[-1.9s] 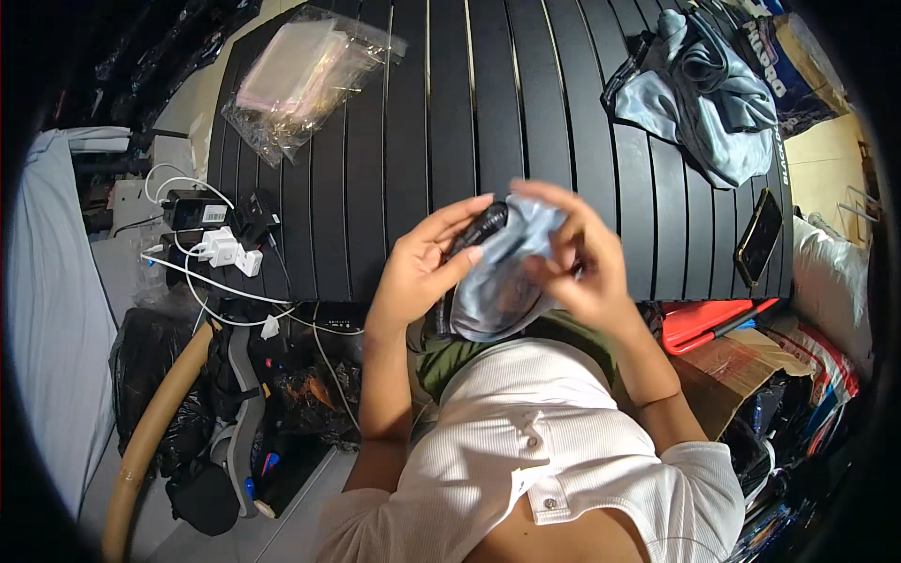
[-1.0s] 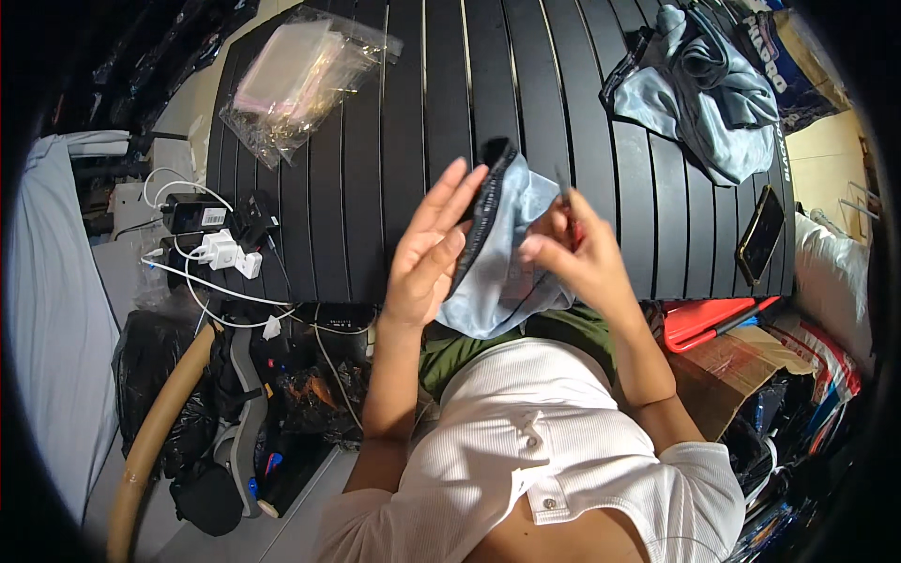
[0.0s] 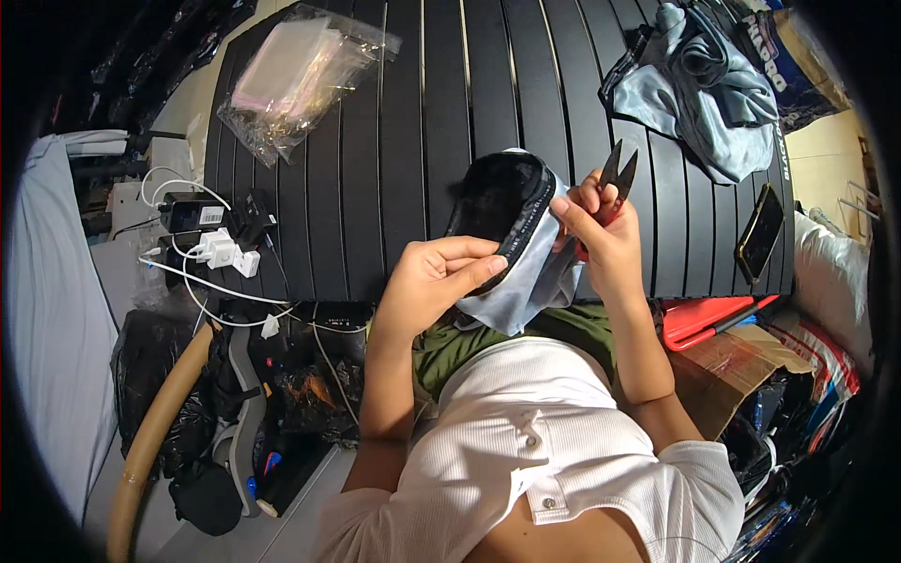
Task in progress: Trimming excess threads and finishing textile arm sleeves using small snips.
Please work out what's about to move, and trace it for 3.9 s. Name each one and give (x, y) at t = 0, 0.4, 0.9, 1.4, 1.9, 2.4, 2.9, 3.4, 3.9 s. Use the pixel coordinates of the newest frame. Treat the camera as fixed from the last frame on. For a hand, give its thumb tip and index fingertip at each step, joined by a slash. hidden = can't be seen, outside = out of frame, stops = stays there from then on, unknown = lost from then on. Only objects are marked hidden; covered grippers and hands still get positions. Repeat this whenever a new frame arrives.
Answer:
light blue sleeve-like garment with black trim: (518, 251) (519, 251) (518, 247) (519, 247) (532, 265) (526, 293) (517, 315) (538, 306) (530, 322)
red-handled thread snips: (611, 187) (628, 208) (615, 219) (603, 237) (685, 211) (627, 237) (566, 263) (669, 207) (646, 224)
left hand: (496, 262)/(502, 249) (492, 253)/(502, 245) (494, 264)/(505, 249) (498, 259)/(508, 247) (471, 306)/(473, 298) (487, 312)/(485, 312) (485, 311)/(487, 314) (461, 321)/(463, 316) (475, 342)/(472, 331)
right hand: (556, 204)/(592, 210) (564, 218)/(600, 217) (547, 238)/(588, 233) (557, 242)/(590, 240) (626, 243)/(656, 232) (578, 301)/(611, 267) (552, 324)/(580, 274) (646, 265)/(648, 235) (603, 300)/(624, 265)

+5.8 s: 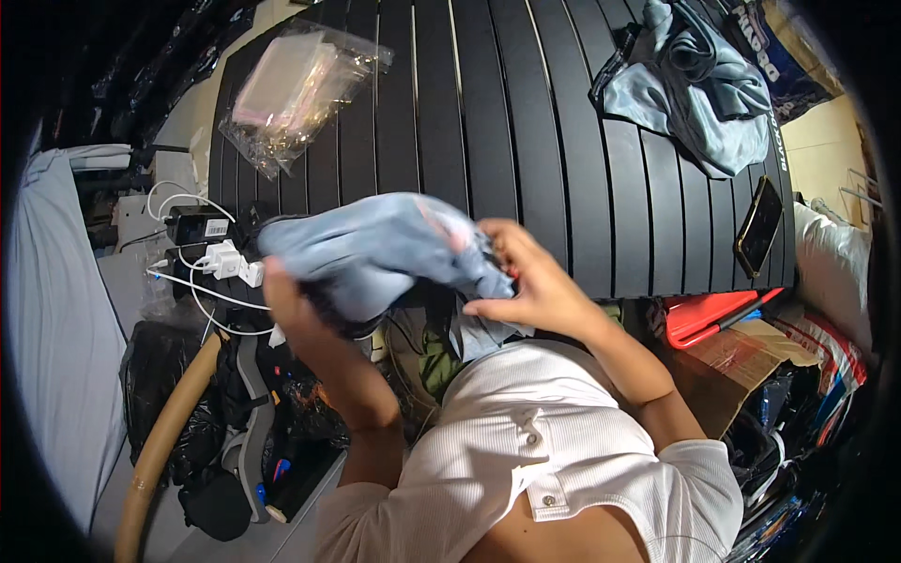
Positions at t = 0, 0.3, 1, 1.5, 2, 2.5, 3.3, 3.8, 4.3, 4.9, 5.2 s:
light blue sleeve-like garment with black trim: (387, 253) (378, 337) (470, 152) (417, 210) (456, 237) (446, 235) (447, 227) (468, 224) (482, 224) (445, 223) (450, 220)
red-handled thread snips: (507, 267) (618, 209) (590, 212) (714, 197) (725, 180) (728, 192) (735, 187) (720, 171) (678, 171) (664, 205) (650, 216)
left hand: (314, 260)/(304, 232) (210, 304)/(252, 234) (307, 202)/(323, 197) (242, 286)/(251, 252) (264, 258)/(278, 253) (252, 269)/(261, 246) (253, 258)/(241, 250) (271, 238)/(263, 227) (343, 204)/(336, 195) (540, 232)/(529, 218) (545, 249)/(537, 228)
right hand: (476, 304)/(488, 253) (584, 270)/(604, 236) (582, 234)/(605, 203) (686, 208)/(700, 199) (690, 192)/(705, 179) (692, 194)/(714, 192) (691, 184)/(717, 190) (675, 178)/(700, 177) (623, 194)/(660, 187) (593, 223)/(638, 217) (575, 236)/(623, 229)

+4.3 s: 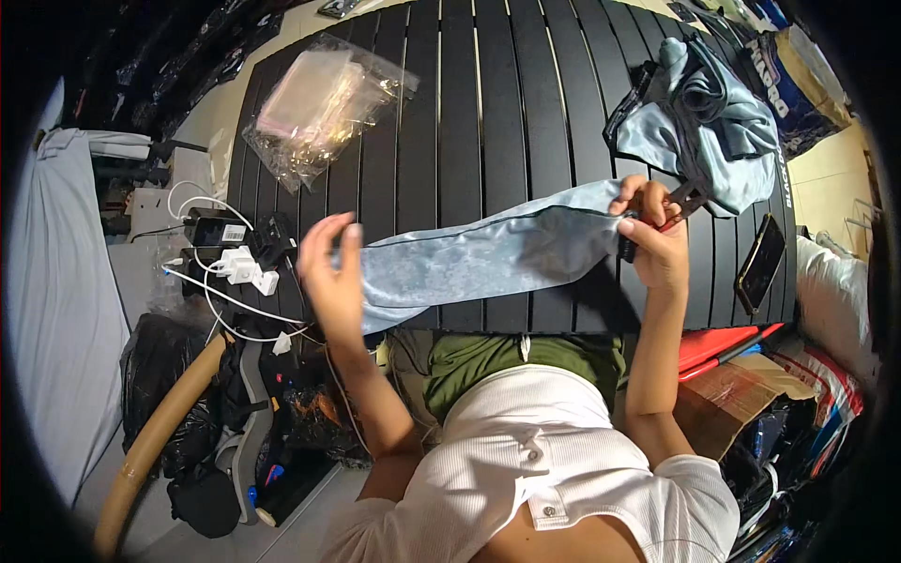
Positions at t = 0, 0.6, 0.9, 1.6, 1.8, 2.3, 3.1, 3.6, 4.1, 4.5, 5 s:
light blue sleeve-like garment with black trim: (486, 256) (450, 255) (456, 253) (451, 256) (452, 257) (450, 262) (417, 265) (410, 266) (412, 277) (416, 275) (422, 274)
red-handled thread snips: (676, 208) (659, 243) (645, 254) (638, 244) (645, 242) (635, 225) (642, 222) (631, 222) (624, 226) (618, 231) (617, 229)
left hand: (354, 229)/(348, 219) (541, 267)/(530, 253) (544, 283)/(538, 263) (526, 289)/(503, 301) (517, 249)/(528, 289) (522, 319)/(528, 309) (498, 286)/(512, 277) (504, 297)/(518, 276) (525, 293)/(539, 274) unknown
right hand: (621, 231)/(658, 224) (591, 260)/(634, 254) (574, 272)/(619, 266) (580, 279)/(619, 268) (588, 278)/(624, 267) (581, 239)/(616, 238) (607, 216)/(620, 230) (598, 219)/(608, 233) (600, 221)/(594, 238) stops

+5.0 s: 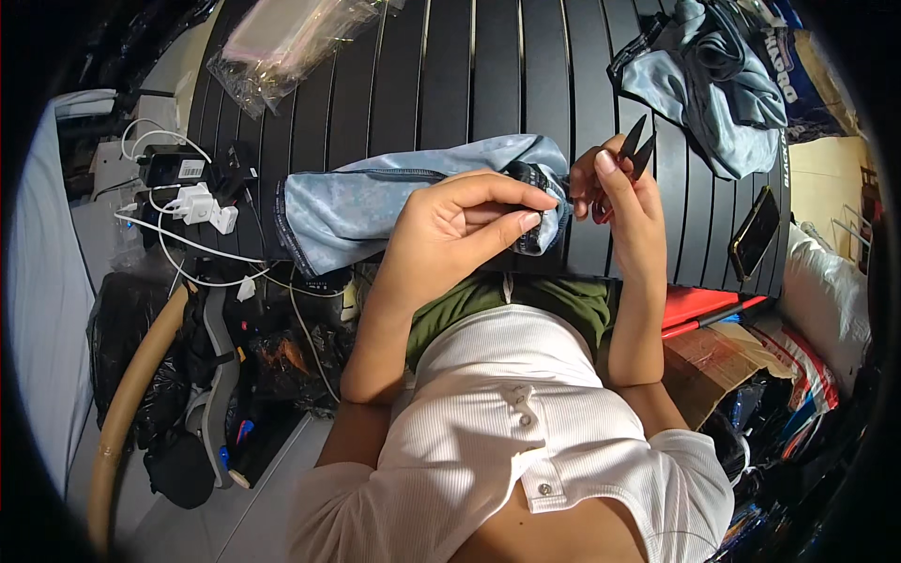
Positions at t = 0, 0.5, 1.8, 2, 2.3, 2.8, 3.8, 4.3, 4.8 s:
red-handled thread snips: (628, 162) (625, 162) (547, 208) (546, 208) (559, 205) (564, 229) (553, 220) (560, 221) (559, 234)
left hand: (529, 222)/(543, 197) (522, 212)/(532, 188) (501, 206)/(482, 141) (503, 206)/(487, 142) (509, 211)/(491, 146) (514, 224)/(488, 138) (512, 234)/(479, 140) (514, 238)/(489, 145) (506, 233)/(460, 133)
right hand: (606, 153)/(595, 174) (595, 156)/(591, 172) (530, 228)/(561, 220) (532, 229)/(562, 221) (546, 221)/(571, 221) (543, 245)/(578, 237) (533, 245)/(559, 225) (538, 248)/(572, 237) (529, 258)/(575, 242)

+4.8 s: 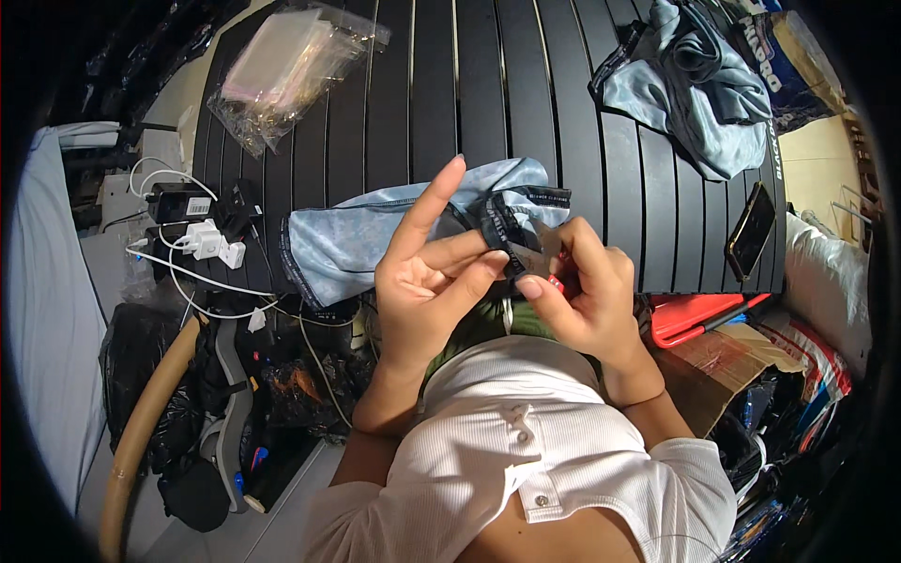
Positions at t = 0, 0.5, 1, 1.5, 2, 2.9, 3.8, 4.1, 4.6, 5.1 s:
light blue sleeve-like garment with black trim: (390, 225) (391, 222) (392, 222) (391, 222) (384, 224) (399, 222) (409, 222) (410, 215) stops
red-handled thread snips: (543, 258) (534, 252) (533, 248) (533, 249) (606, 224) (616, 182) (647, 236) (631, 244) (600, 339) (575, 353)
left hand: (492, 261)/(444, 169) (494, 265)/(446, 174) (494, 267)/(452, 182) (495, 266)/(439, 174) (495, 262)/(442, 170) (481, 271)/(480, 196) (494, 263)/(509, 245) (475, 242)/(486, 216) (475, 240)/(488, 201) (474, 237)/(488, 200)
right hand: (516, 282)/(560, 263) (512, 278)/(547, 258) (504, 275)/(549, 262) (502, 279)/(549, 259) (585, 250)/(590, 250) (562, 220)/(584, 203) (562, 228)/(604, 238) (557, 239)/(594, 248) (558, 297)/(588, 304) (546, 283)/(579, 303)

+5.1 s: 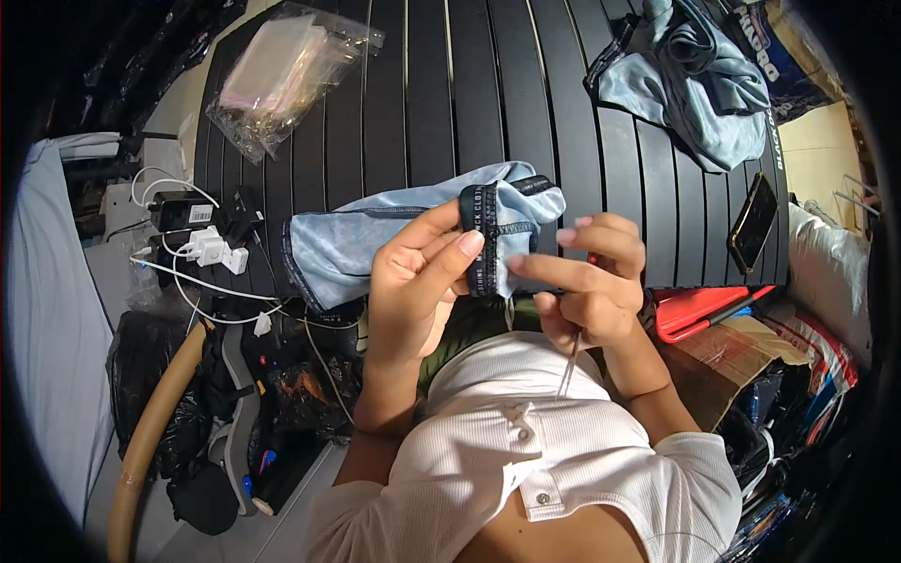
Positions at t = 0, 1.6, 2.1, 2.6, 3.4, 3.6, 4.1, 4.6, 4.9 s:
light blue sleeve-like garment with black trim: (408, 218) (399, 212) (391, 215) (385, 223) (411, 205) (411, 206) (412, 205) (436, 223) (434, 222)
red-handled thread snips: (574, 352) (535, 270) (525, 262) (536, 262) (521, 256) (518, 256) (568, 249) (621, 155) (647, 172)
left hand: (470, 237)/(483, 200) (469, 270)/(443, 214) (481, 272)/(454, 188) (476, 256)/(438, 169) (478, 267)/(381, 169) (476, 269)/(366, 175) (483, 268)/(374, 173) (388, 241)/(347, 173) (398, 244)/(370, 182)
right hand: (543, 281)/(577, 301) (507, 301)/(538, 263) (493, 301)/(532, 260) (503, 297)/(542, 261) (487, 288)/(534, 260) (486, 290)/(533, 262) (547, 261)/(563, 262) (611, 172)/(627, 171) (644, 177)/(659, 163)

